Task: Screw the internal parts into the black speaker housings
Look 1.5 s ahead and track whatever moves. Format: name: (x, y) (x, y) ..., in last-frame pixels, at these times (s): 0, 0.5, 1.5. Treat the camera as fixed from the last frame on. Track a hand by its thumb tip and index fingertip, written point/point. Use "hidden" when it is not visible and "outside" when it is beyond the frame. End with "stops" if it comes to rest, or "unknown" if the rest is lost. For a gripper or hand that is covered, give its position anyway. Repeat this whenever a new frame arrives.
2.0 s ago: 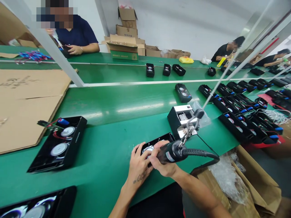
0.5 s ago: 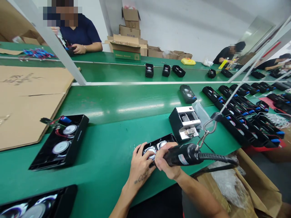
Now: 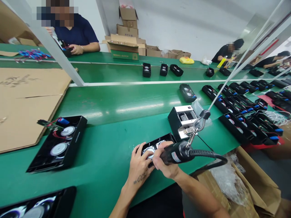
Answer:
black electric screwdriver: (174, 154) (179, 153) (211, 158)
left hand: (151, 159)/(154, 158) (154, 160)/(154, 160) (154, 171)/(159, 171)
right hand: (152, 158)/(157, 148) (157, 157)/(162, 148) (191, 160)/(194, 151)

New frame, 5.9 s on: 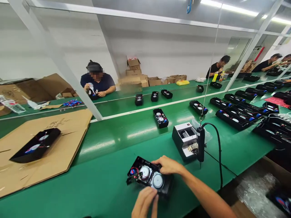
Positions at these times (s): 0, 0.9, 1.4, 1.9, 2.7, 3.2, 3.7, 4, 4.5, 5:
black electric screwdriver: (201, 144) (201, 144) (201, 144) (201, 144) (201, 144) (201, 144) (201, 144) (201, 140) (215, 145) (201, 141)
black speaker housing: (151, 176) (163, 179) (163, 180) (164, 181) (163, 171) (163, 171) (164, 172) (165, 181) (164, 180) (165, 176)
left hand: (151, 199)/(157, 192) (143, 198)/(145, 194) (155, 198)/(158, 191) (159, 199)/(160, 194) (159, 186)/(151, 186) (159, 188)/(155, 183) (160, 188)/(155, 187) (161, 197)/(160, 197) (159, 192)/(160, 196) (162, 188)/(161, 191)
right hand: (162, 172)/(148, 169) (160, 193)/(155, 194) (164, 191)/(165, 194) (169, 191)/(168, 196) (165, 180)/(154, 176) (163, 183)/(153, 177) (162, 186)/(153, 178) (198, 146)/(205, 137) (202, 143)/(205, 143) (190, 143)/(193, 140)

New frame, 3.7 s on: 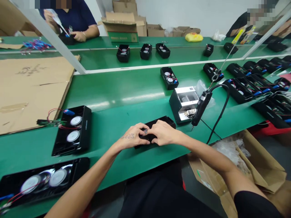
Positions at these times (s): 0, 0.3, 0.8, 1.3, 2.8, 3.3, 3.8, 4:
black electric screwdriver: (201, 108) (201, 106) (217, 112) (202, 106) hidden (165, 145) (211, 110) (225, 100)
black speaker housing: (155, 131) (155, 138) (155, 137) (156, 134) (155, 133) (156, 134) (153, 135) (153, 136)
left hand: (150, 143)/(145, 142) (150, 149)/(149, 149) (148, 146)/(149, 148) (151, 143)/(151, 145) (153, 144)/(155, 144) (152, 144)/(157, 140) (148, 145)/(149, 146) (146, 147)/(147, 144)
right hand: (152, 142)/(144, 136) (196, 112)/(206, 105) (202, 109)/(205, 110) (189, 108)/(192, 106) unknown

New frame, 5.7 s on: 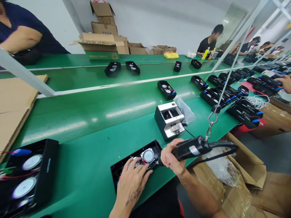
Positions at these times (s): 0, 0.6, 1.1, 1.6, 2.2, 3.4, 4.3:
black electric screwdriver: (186, 150) (195, 155) (195, 142) (175, 144) (187, 140) (210, 168) (215, 161)
left hand: (148, 168)/(149, 165) (156, 182)/(159, 181) (146, 170)/(148, 166) (147, 169)/(149, 166) (148, 169)/(151, 161) (153, 173)/(151, 172) (154, 173)/(152, 175)
right hand: (167, 153)/(172, 146) (183, 163)/(184, 155) (183, 144)/(186, 138) (159, 149)/(162, 144) (172, 145)/(175, 141) (196, 162)/(197, 158) (199, 156)/(202, 152)

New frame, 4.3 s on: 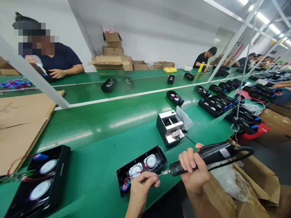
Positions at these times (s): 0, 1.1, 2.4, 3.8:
black electric screwdriver: (207, 156) (180, 154) (169, 160) (206, 159)
black speaker housing: (142, 169) (141, 167) (139, 168) (125, 106)
left hand: (157, 174)/(155, 177) (150, 172)/(151, 171) (151, 173)/(152, 166) (164, 171)/(164, 170)
right hand: (194, 153)/(197, 149) (166, 154)/(169, 150) (157, 160)/(161, 156) (194, 157)/(196, 157)

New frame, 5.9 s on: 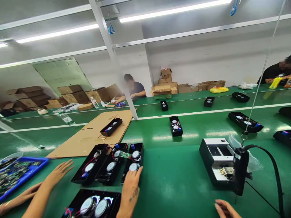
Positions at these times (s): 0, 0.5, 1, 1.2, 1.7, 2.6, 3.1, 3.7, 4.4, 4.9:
black electric screwdriver: (240, 171) (240, 171) (240, 171) (240, 171) (240, 171) (240, 171) (240, 171) (240, 171) (271, 169) (270, 169)
black speaker housing: (134, 162) (177, 186) (182, 189) (183, 190) (182, 186) (184, 191) (188, 182) (187, 185) stops
left hand: (134, 181)/(142, 169) (178, 213)/(186, 210) (168, 202)/(171, 189) (170, 217)/(170, 192) (167, 193)/(173, 192) (178, 212)/(179, 204) (180, 197)/(176, 192) (177, 199)/(177, 198) (179, 196)/(179, 198) (181, 197)/(180, 200)

